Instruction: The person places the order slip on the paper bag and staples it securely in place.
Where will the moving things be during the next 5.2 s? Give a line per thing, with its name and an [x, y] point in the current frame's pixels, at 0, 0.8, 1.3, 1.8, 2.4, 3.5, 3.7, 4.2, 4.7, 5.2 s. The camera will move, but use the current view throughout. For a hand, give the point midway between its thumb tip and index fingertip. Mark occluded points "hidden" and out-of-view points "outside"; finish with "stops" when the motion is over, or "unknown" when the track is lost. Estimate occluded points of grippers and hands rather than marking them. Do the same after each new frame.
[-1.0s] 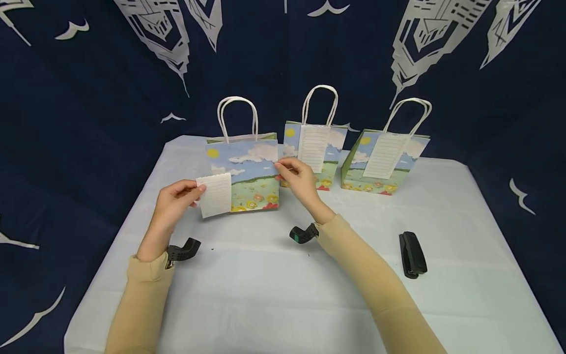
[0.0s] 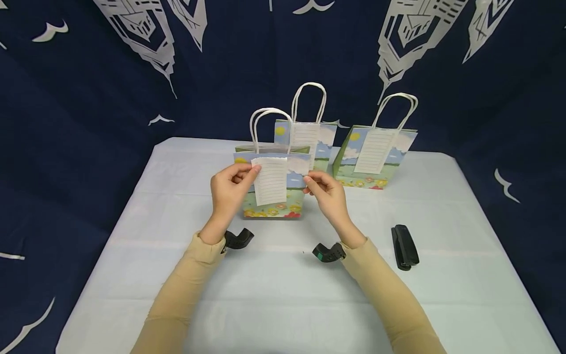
landscape-print paper bag: [272, 185] [299, 194] [305, 200] stops
white order slip: [270, 181] [297, 187] [305, 192] [308, 195] stops
left hand: [263, 169] [289, 177] [298, 182] [301, 185] [293, 184] [300, 183] stops
right hand: [311, 177] [336, 191] [342, 196] [343, 199] [343, 199] [348, 204] [356, 207] [389, 216] [407, 224] [408, 226]

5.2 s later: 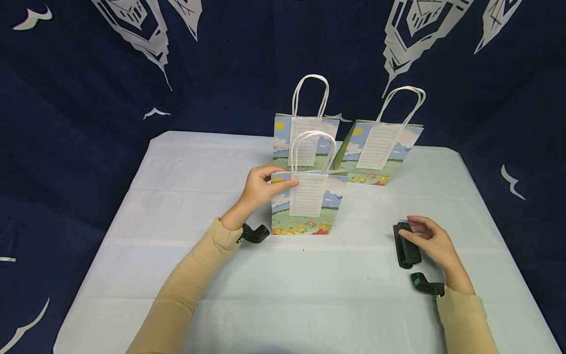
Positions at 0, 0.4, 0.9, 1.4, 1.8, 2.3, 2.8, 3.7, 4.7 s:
black stapler: [407, 245] [408, 245] [407, 248] [403, 245] [394, 226] [380, 206] [350, 182] [323, 164] [318, 167]
right hand: [411, 224] [408, 226] [407, 229] [401, 223] [389, 205] [375, 179] [349, 153] [324, 141] [316, 145]

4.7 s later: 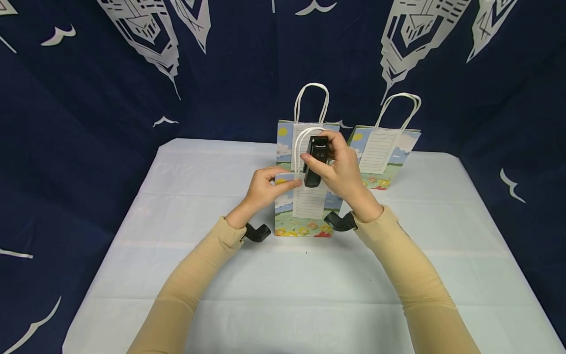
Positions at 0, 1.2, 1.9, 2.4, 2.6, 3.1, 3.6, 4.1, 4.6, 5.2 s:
black stapler: [316, 161] [316, 161] [315, 161] [315, 160] [316, 160] [315, 160] [321, 164] [321, 162] [325, 167] [337, 168]
left hand: [304, 181] [318, 180] [317, 178] [317, 178] [318, 179] [319, 179] [321, 181] [317, 178] [319, 179] [295, 177]
right hand: [317, 148] [316, 149] [325, 162] [320, 176] [321, 177] [321, 177] [325, 176] [339, 157] [341, 160] [356, 159]

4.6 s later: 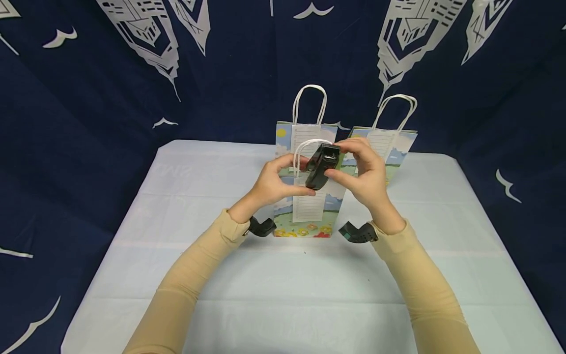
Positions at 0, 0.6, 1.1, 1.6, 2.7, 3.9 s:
landscape-print paper bag: [307, 206] [307, 205] [293, 201] [257, 182] [231, 153] [230, 153]
white order slip: [310, 200] [310, 198] [295, 194] [257, 173] [230, 145] [230, 144]
black stapler: [323, 166] [334, 168] [353, 174] [379, 187] [398, 237] [396, 243]
left hand: [317, 179] [293, 177] [277, 170] [234, 147] [208, 124] [206, 126]
right hand: [338, 160] [353, 159] [374, 161] [400, 171] [405, 218] [401, 226]

